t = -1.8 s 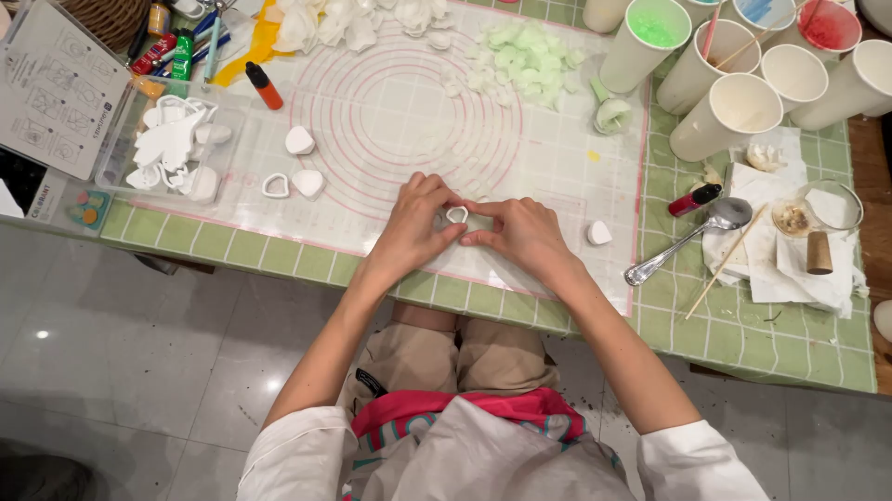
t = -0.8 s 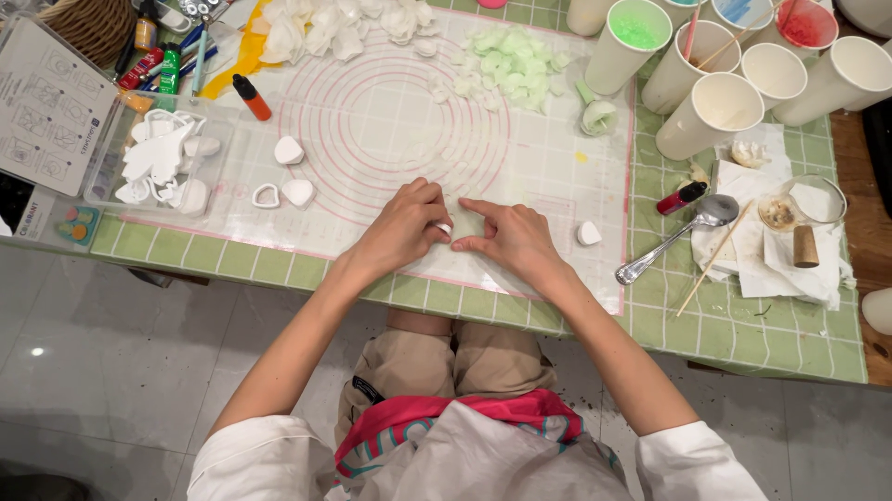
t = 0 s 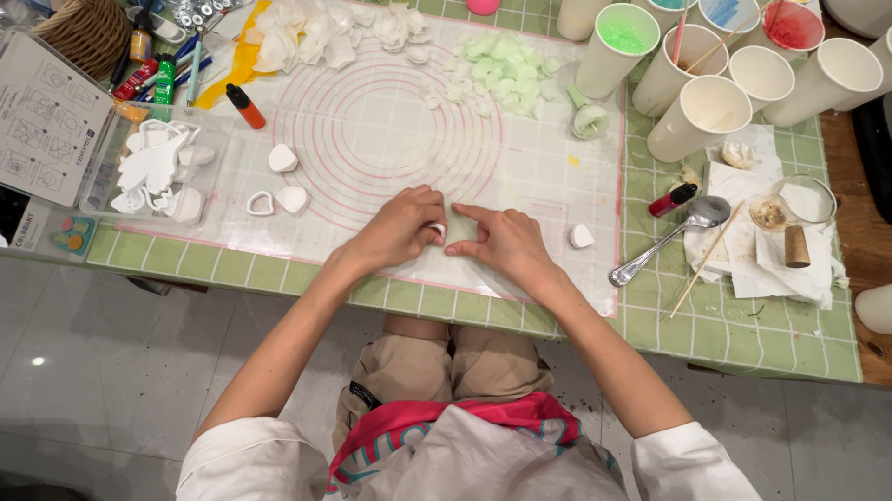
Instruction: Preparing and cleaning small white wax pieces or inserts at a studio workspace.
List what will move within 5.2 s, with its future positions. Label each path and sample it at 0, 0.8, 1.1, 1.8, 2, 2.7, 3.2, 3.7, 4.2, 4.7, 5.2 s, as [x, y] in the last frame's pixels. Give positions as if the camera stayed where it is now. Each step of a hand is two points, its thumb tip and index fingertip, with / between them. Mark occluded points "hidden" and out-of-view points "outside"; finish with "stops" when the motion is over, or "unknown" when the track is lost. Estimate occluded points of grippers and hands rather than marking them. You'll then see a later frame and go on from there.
small white petal-shaped cutter: [438, 230] [514, 186] [535, 190] [532, 193] [525, 176] hidden hidden hidden [525, 178] stops
white petal press mold half: [581, 235] [581, 235] [581, 235] [581, 235] [581, 235] [581, 235] [581, 235] [581, 235] [587, 239] [599, 184] [594, 195]
white petal press mold half: hidden [555, 215] [577, 215] hidden hidden [574, 199] [559, 201] [571, 199] [640, 194] [608, 201] [585, 209]
thin pale green wax petal: hidden hidden hidden [537, 208] [569, 188] [564, 176] [558, 196] [572, 196] [638, 193] [609, 198] hidden
left hand: [435, 242]/[436, 235] [508, 188]/[518, 178] [531, 191]/[540, 182] [529, 188]/[535, 183] [518, 174]/[527, 166] [556, 174]/[555, 175] [554, 195]/[546, 192] [576, 186]/[561, 168] [583, 233]/[593, 213] [582, 204]/[609, 161] [572, 204]/[614, 162]
right hand: [446, 257]/[456, 208] [517, 199]/[517, 172] [536, 202]/[538, 175] [548, 205]/[538, 211] [578, 195]/[566, 199] [592, 186]/[564, 172] [575, 190]/[546, 182] [590, 187]/[565, 182] [663, 194]/[641, 183] [634, 198]/[608, 192] [611, 196]/[585, 195]

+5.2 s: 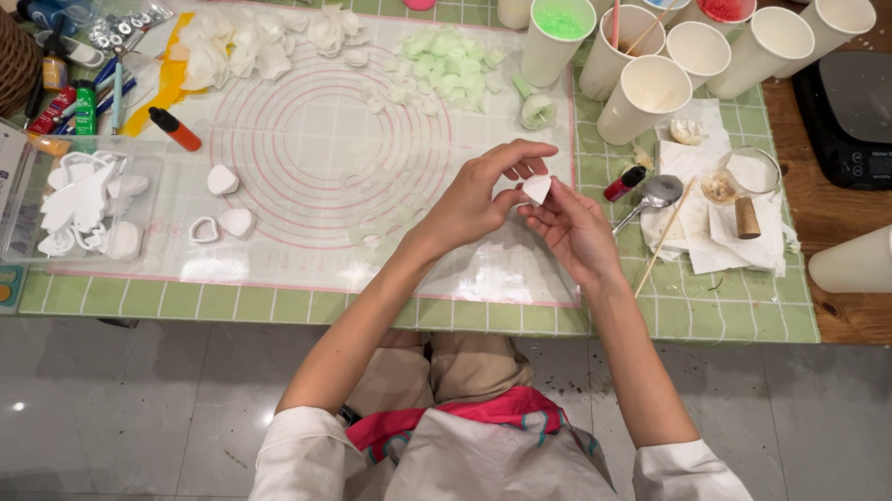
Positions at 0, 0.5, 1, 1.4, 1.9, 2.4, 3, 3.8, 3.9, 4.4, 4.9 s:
white petal press mold half: [537, 188] [543, 179] [536, 184] [530, 189] [535, 163] [521, 172] [515, 180] [528, 206] [525, 219] [520, 217] [513, 214]
white petal press mold half: [538, 199] [547, 190] [543, 186] [539, 182] [534, 177] [522, 183] [517, 190] [574, 176] [578, 177] [564, 196] [580, 210]
thin pale green wax petal: hidden hidden hidden hidden hidden hidden hidden [575, 174] [579, 175] [560, 171] [538, 166]
left hand: [521, 197]/[555, 151] [540, 206]/[540, 148] [534, 183]/[547, 167] [510, 170]/[536, 172] [540, 194]/[531, 146] [526, 186]/[522, 166] [516, 190]/[512, 173] [529, 200]/[513, 199] [529, 216]/[516, 211] [558, 194]/[557, 186] [535, 169]/[524, 174]
right hand: [561, 183]/[536, 184] [553, 189]/[542, 166] [539, 192]/[538, 174] [523, 197]/[527, 179] [546, 189]/[546, 151] [540, 194]/[523, 151] [546, 174]/[517, 161] [587, 181]/[574, 156] [593, 181]/[571, 164] [565, 196]/[561, 196] [545, 194]/[554, 176]

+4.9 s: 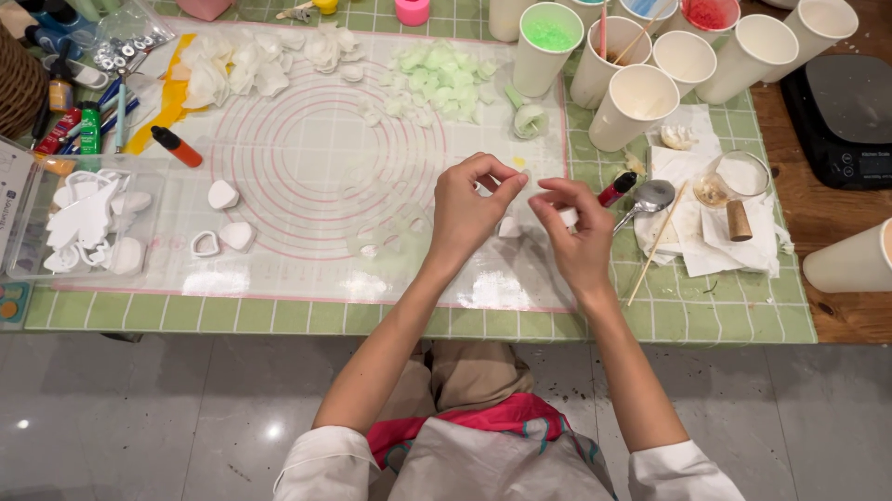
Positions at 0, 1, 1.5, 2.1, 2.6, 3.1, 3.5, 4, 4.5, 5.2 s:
small white petal-shaped cutter: [461, 186] [461, 186] [461, 186] [461, 186] [461, 180] [402, 250] stops
white petal press mold half: [569, 217] hidden hidden [546, 230] [535, 222] [484, 242] [464, 255] [459, 252] [457, 250] hidden
thin pale green wax petal: [524, 175] [537, 175] [532, 172] [488, 146] stops
left hand: [523, 179]/[513, 184] [532, 173]/[526, 182] [525, 174]/[522, 177] [474, 138]/[475, 123] [470, 190]/[479, 171] [423, 258]/[419, 218] [417, 259]/[417, 221] [403, 250]/[402, 239] [409, 252]/[405, 245] [409, 258]/[405, 251]
right hand: [534, 203]/[542, 185] [540, 187]/[545, 181] [538, 185]/[543, 182] [508, 239]/[517, 209] [502, 225]/[511, 196] [451, 240]/[444, 222] [429, 260]/[424, 239] [420, 262]/[425, 241] [418, 262]/[420, 237] [417, 262]/[420, 251]

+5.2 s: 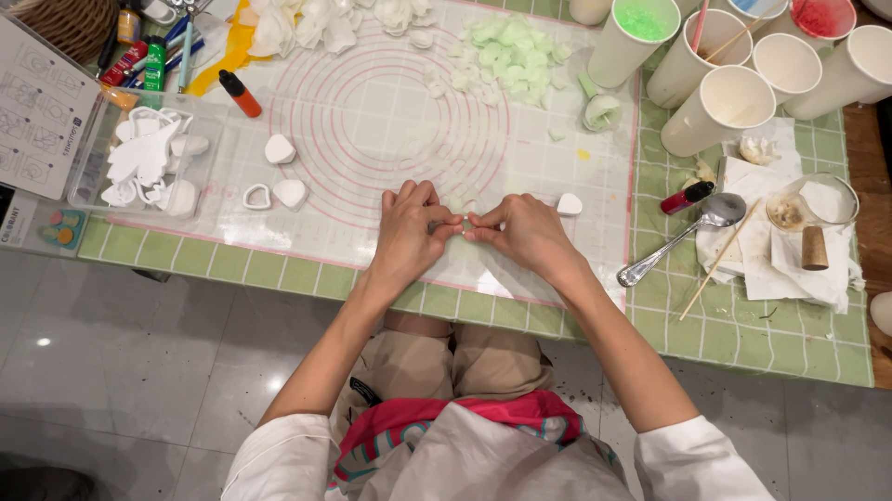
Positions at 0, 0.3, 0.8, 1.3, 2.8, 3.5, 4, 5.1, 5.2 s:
small white petal-shaped cutter: [464, 225] [464, 222] [466, 222] [465, 221] [469, 220] [468, 227] [457, 212] [553, 213] [552, 214]
white petal press mold half: hidden hidden hidden hidden hidden hidden [513, 232] [603, 236] [602, 237]
left hand: [458, 231]/[455, 224] [456, 230]/[454, 224] [458, 226]/[455, 218] [456, 223]/[441, 212] [468, 235]/[466, 215] [466, 236]/[465, 229] [466, 224]/[464, 217] [553, 208]/[552, 204] [551, 212]/[550, 207]
right hand: [466, 237]/[469, 226] [465, 235]/[466, 227] [469, 234]/[471, 223] [468, 232]/[472, 218] [473, 246]/[478, 205] [473, 247]/[479, 205] [473, 245]/[479, 204] [559, 220]/[561, 198] [557, 222]/[558, 201]

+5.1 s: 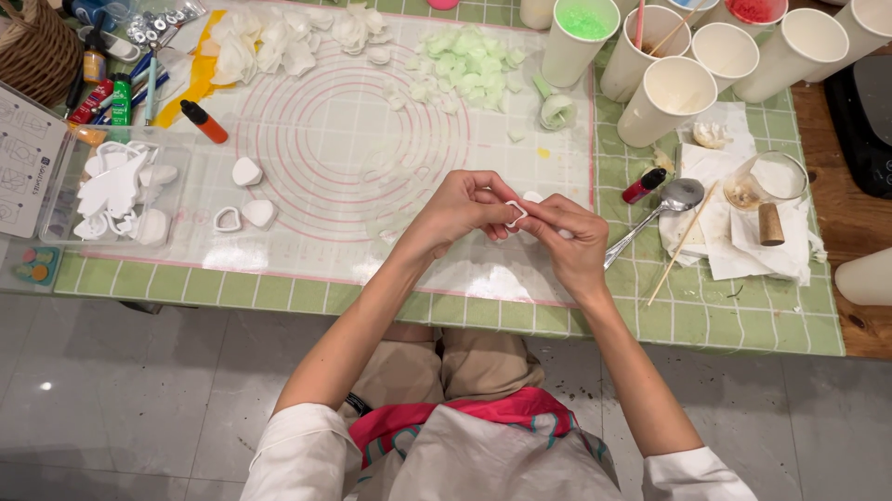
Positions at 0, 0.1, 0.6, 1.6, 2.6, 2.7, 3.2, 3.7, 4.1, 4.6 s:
small white petal-shaped cutter: [514, 214] [513, 216] [522, 212] [538, 220] [517, 252] stops
white petal press mold half: [564, 232] [564, 234] [573, 223] hidden hidden [576, 227] [558, 208] [559, 209] [560, 210] [567, 208]
thin pale green wax petal: hidden hidden hidden hidden [548, 205] [545, 200] [557, 205] [559, 208] [559, 208] [568, 207]
left hand: [515, 210]/[514, 207] [514, 214]/[513, 209] [520, 210]/[517, 206] [533, 217]/[533, 212] [541, 201]/[537, 201] [537, 196]/[535, 197] [550, 203]/[545, 205] [552, 202]/[546, 199] [555, 203]/[550, 194] [563, 197]/[561, 195]
right hand: [522, 221]/[521, 200] [520, 223]/[519, 203] [533, 214]/[527, 200] [552, 222]/[540, 217] [561, 209]/[551, 202] [582, 193]/[554, 188] [572, 210]/[561, 189] [569, 209]/[556, 195] [574, 208]/[558, 193] [583, 203]/[566, 190]

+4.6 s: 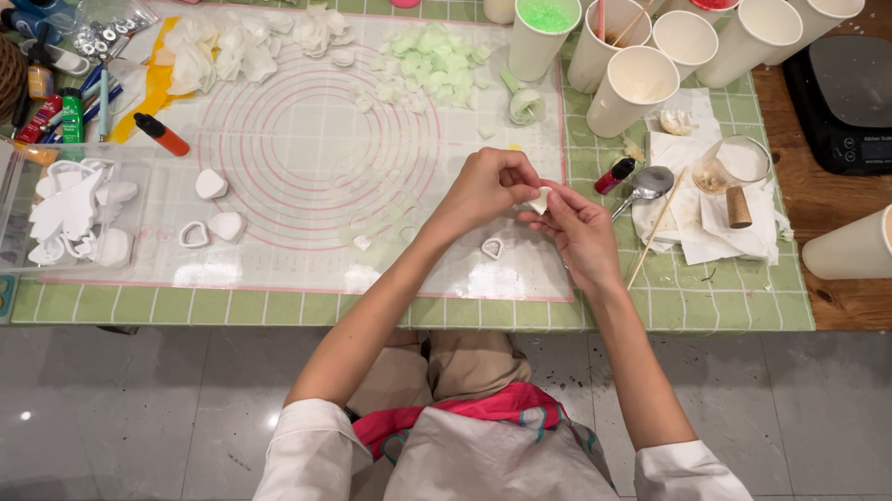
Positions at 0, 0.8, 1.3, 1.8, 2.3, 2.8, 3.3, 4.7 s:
white petal press mold half: hidden [544, 174] [552, 181] [559, 175] [553, 182] [540, 186] [537, 183] [505, 172]
white petal press mold half: [539, 200] [552, 191] [555, 190] [559, 188] [551, 192] [540, 193] hidden [555, 175]
thin pale green wax petal: [539, 199] [552, 190] hidden hidden hidden hidden hidden [555, 172]
left hand: [534, 190]/[531, 188] [542, 191]/[552, 159] [550, 193]/[559, 166] [563, 209]/[562, 167] [559, 195]/[550, 182] [548, 189]/[538, 189] [544, 182]/[535, 188] [499, 161]/[501, 164]
right hand: [554, 194]/[537, 182] [572, 182]/[555, 170] [578, 178]/[555, 164] [571, 196]/[564, 167] [565, 197]/[561, 172] [559, 193]/[546, 183] [555, 189]/[546, 184] [566, 178]/[548, 161]

